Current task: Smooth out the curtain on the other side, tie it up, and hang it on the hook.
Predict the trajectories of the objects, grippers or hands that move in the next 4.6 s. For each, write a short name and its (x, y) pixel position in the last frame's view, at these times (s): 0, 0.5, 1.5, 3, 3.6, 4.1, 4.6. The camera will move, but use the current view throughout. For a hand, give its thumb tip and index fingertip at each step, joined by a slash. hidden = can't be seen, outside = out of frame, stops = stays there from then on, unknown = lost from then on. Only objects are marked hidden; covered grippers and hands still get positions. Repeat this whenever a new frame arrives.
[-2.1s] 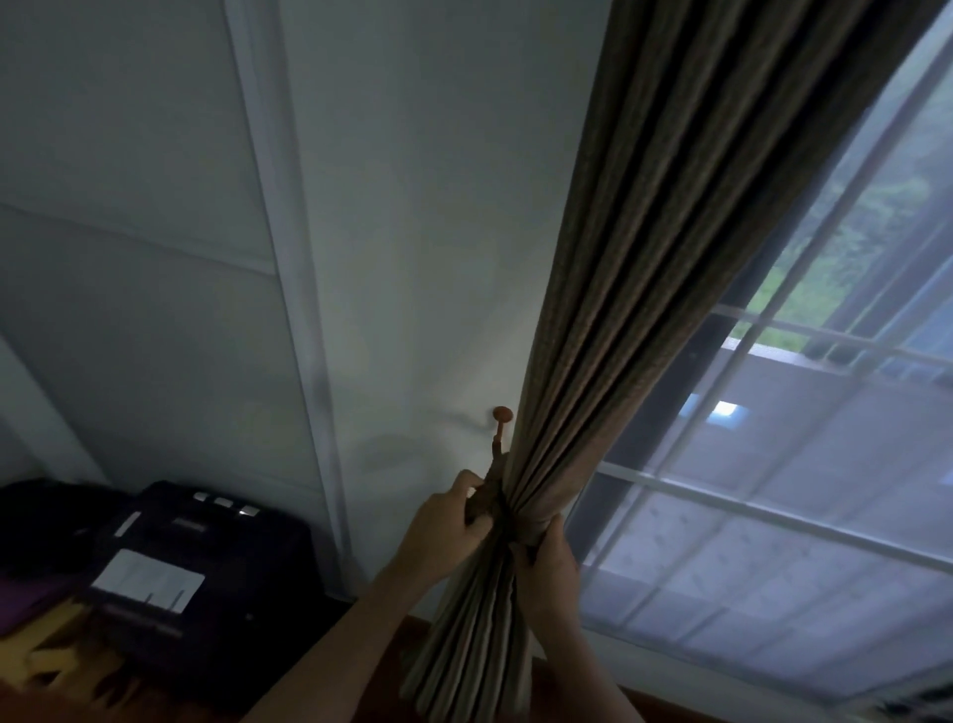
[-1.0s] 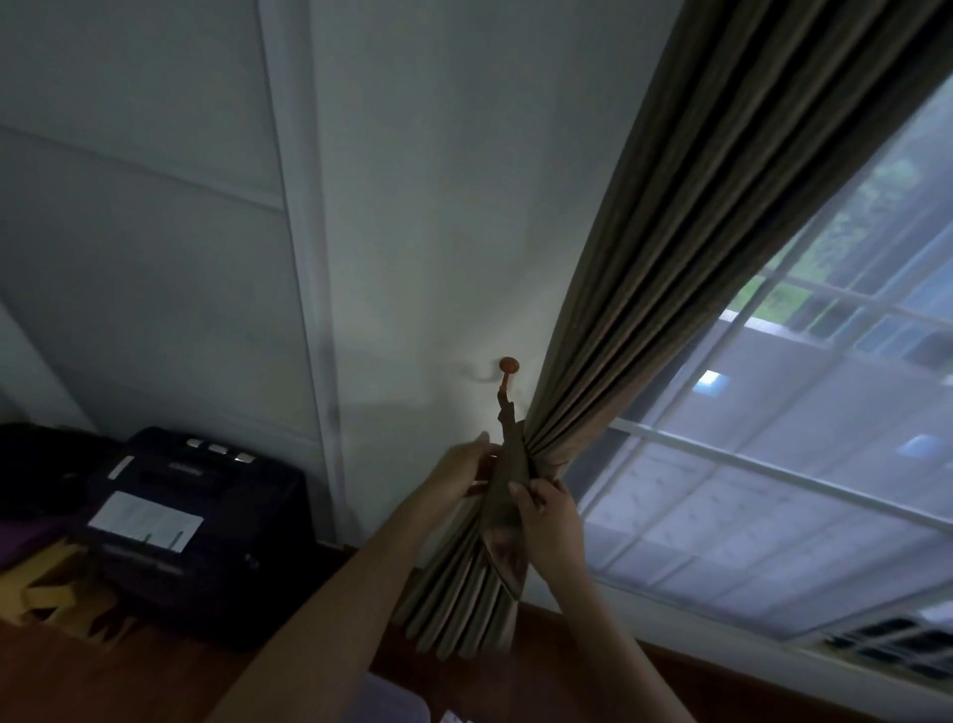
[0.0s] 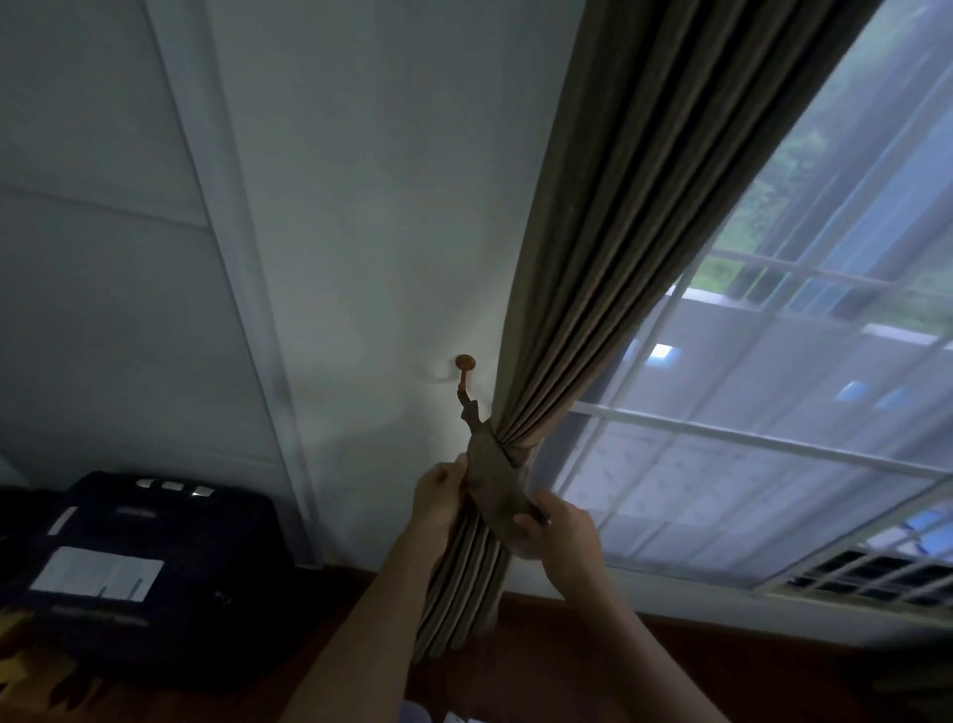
brown pleated curtain: (603, 253) (595, 252) (475, 225) (417, 181) (514, 216) (530, 220) (575, 214)
brown fabric curtain tieback: (496, 489) (566, 486) (554, 458) (450, 424) (493, 446) (514, 447) (506, 447)
left hand: (464, 454)/(470, 484) (556, 469)/(558, 464) (522, 461)/(486, 431) (429, 459)/(426, 437) (481, 440)/(473, 425) (498, 439)/(486, 439) (491, 413)/(481, 418)
right hand: (521, 515)/(526, 517) (598, 494)/(586, 487) (613, 446)/(613, 425) (458, 393)/(451, 396) (510, 455)/(506, 443) (536, 432)/(534, 432) (532, 407)/(536, 397)

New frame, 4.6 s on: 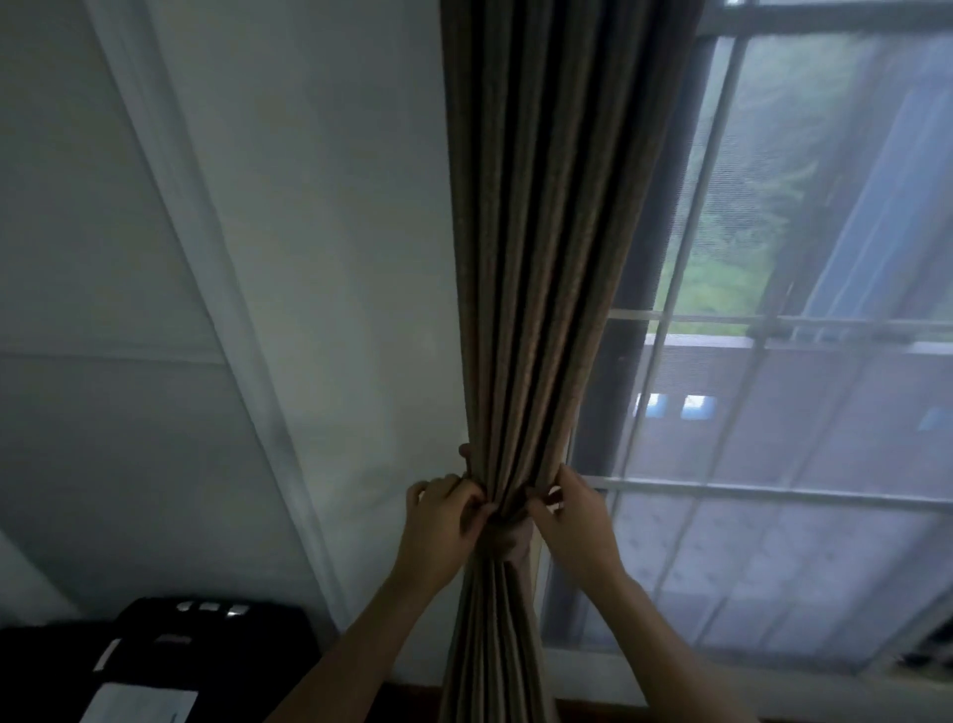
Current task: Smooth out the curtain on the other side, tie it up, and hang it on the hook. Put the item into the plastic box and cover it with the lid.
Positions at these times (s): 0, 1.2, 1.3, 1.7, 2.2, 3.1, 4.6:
brown pleated curtain: (536, 306) (557, 362) (561, 362) (550, 360) (540, 343) (528, 618) (528, 618)
left hand: (487, 503)/(479, 508) (465, 508)/(466, 527) (465, 519)/(462, 536) (475, 529)/(482, 517) (490, 444)/(478, 436) (433, 551)/(421, 512) outside
right hand: (527, 491)/(530, 481) (533, 579)/(535, 595) (532, 583)/(534, 594) (524, 545)/(537, 529) (536, 458)/(533, 469) (512, 610)/(532, 578) outside

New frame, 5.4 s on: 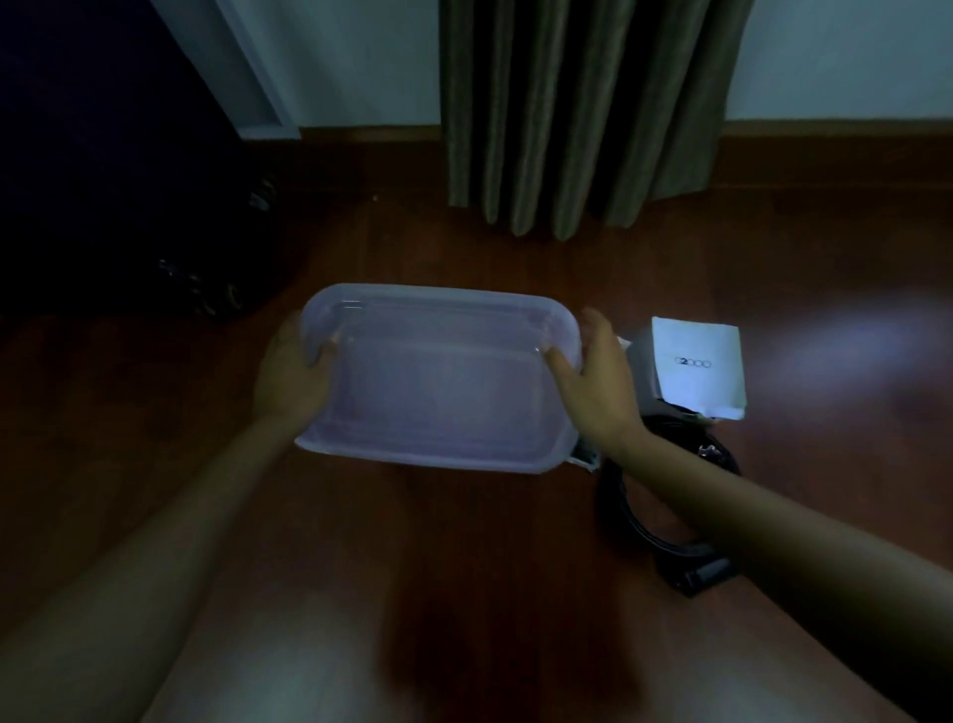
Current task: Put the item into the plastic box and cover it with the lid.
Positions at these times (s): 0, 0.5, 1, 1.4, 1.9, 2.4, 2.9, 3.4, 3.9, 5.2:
clear plastic box: (439, 391) (452, 416) stops
clear plastic lid: (439, 377) (452, 415) (444, 436) (419, 436) (88, 433) (98, 501) (159, 538) stops
small white cardboard box: (689, 370) (689, 370) (689, 370) (689, 370) (689, 370) (689, 370) (689, 370) (694, 370) (667, 293) (392, 410)
left hand: (329, 338)/(299, 315) (321, 375)/(308, 340) (323, 392)/(318, 377) (298, 379)/(289, 356) (69, 452)/(25, 448) (89, 567)/(43, 557) (224, 432)/(167, 374) (695, 317)/(641, 288) (654, 279)/(623, 220) (370, 404)/(358, 340)
right hand: (545, 339)/(585, 304) (576, 378)/(585, 346) (567, 403)/(598, 376) (570, 371)/(593, 342) (305, 335)/(306, 289) (251, 420)/(268, 381) (311, 351)/(284, 296) (729, 366)/(759, 353) (676, 318)/(683, 284) (488, 398)/(464, 381)

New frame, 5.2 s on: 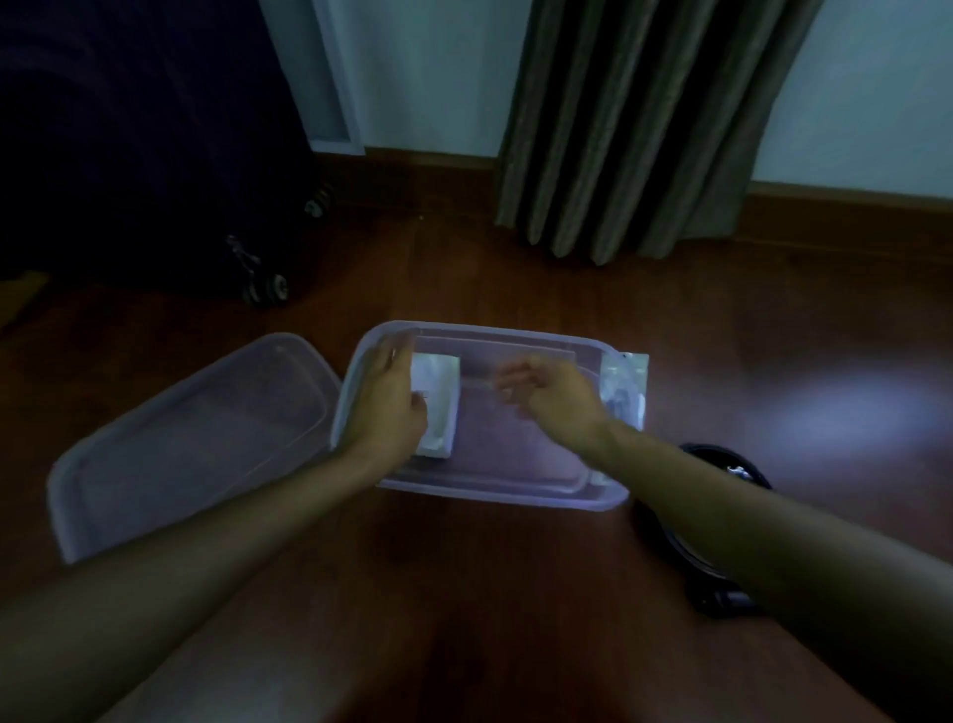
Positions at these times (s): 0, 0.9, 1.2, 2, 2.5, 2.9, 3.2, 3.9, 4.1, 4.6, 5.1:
small white cardboard box: (427, 404) (409, 396) stops
coiled black belt: (712, 507) (712, 516) (727, 509) (534, 402) (512, 422) (518, 423) (503, 415) stops
small black cylinder: (728, 599) (728, 599) (728, 599) (698, 409) (664, 404) (630, 392) (593, 377) (581, 413) stops
silver packet with a black item: (621, 405) (621, 405) (621, 405) (621, 405) (621, 405) (621, 405) (621, 405) (621, 405) (621, 405) (651, 386) (598, 313)
left hand: (411, 390)/(408, 327) (734, 497)/(730, 454) (715, 445)/(729, 443) (504, 364)/(506, 351) (491, 386)/(492, 367) (507, 381)/(519, 349) (503, 440)/(500, 388) (491, 438)/(486, 387) (494, 438)/(486, 385) (490, 435)/(482, 381) (487, 432)/(475, 378)
right hand: (529, 395)/(506, 378) (807, 594)/(804, 550) (806, 609)/(800, 548) (695, 408)/(702, 402) (659, 399)/(664, 407) (625, 386)/(636, 406) (603, 382)/(619, 393) (628, 358)/(622, 359) (645, 395)/(667, 385) (648, 399)/(650, 392) (608, 336)/(614, 320)

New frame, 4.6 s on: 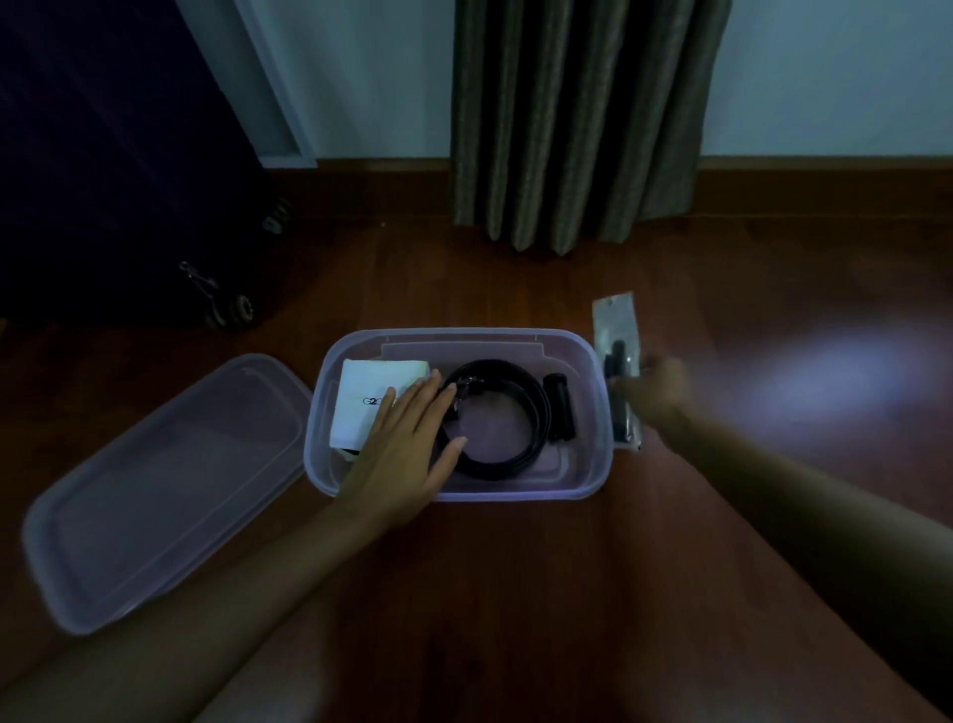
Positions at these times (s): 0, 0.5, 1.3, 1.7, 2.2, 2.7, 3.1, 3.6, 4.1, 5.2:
clear plastic lid: (167, 487) (167, 487) (167, 487) (167, 487) (167, 487) (168, 481) (121, 431) (416, 362) (452, 408) (447, 404)
silver packet with a black item: (619, 370) (553, 303) (505, 413) (505, 414) (496, 394) stops
left hand: (461, 435)/(450, 382) (457, 433)/(442, 380) (459, 433)/(445, 378) (432, 421)/(419, 366) (131, 487)/(66, 454) (124, 536)/(41, 562) (50, 492)/outside (304, 389)/(256, 355) (327, 418)/(298, 366) (396, 492)/(390, 422)
right hand: (619, 383)/(620, 376) (566, 325)/(571, 308) (505, 423)/(520, 390) (491, 394)/(510, 351) (204, 413)/(220, 353) (216, 434)/(264, 374) (171, 375)/(218, 309) (493, 351)/(536, 296) (543, 424)/(570, 372) (561, 493)/(579, 399)

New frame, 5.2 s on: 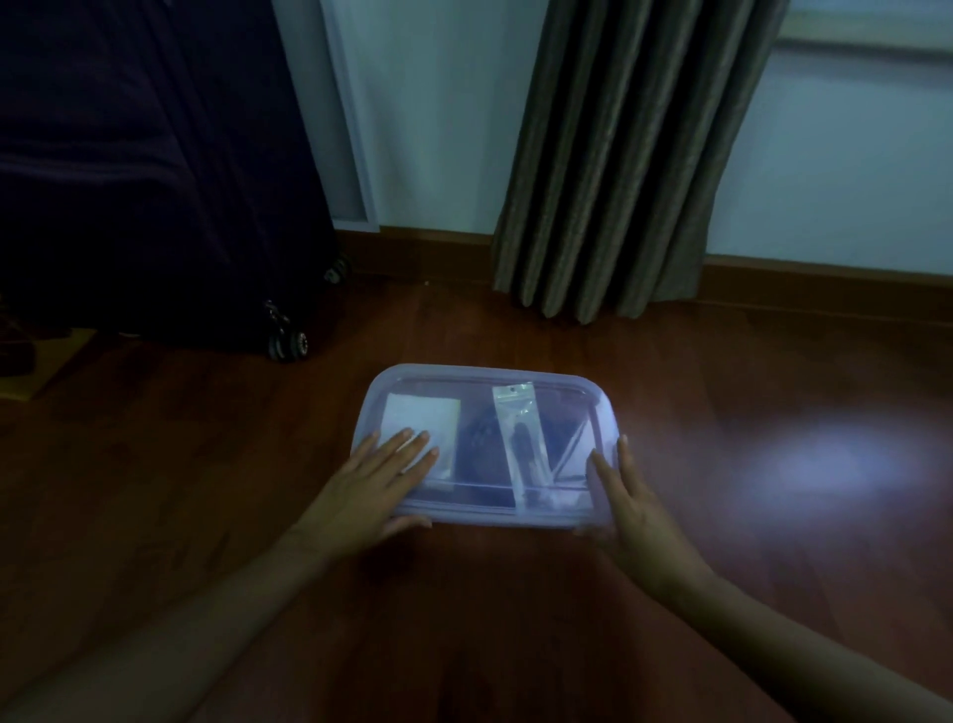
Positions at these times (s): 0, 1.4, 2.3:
clear plastic box: (485, 453) (428, 304) (435, 292)
clear plastic lid: (485, 440) (428, 287) (435, 279)
left hand: (432, 515)/(429, 454) (377, 329)/(376, 289) (435, 351)/(417, 301)
right hand: (577, 532)/(597, 448) (496, 342)/(503, 306) (498, 344)/(524, 300)

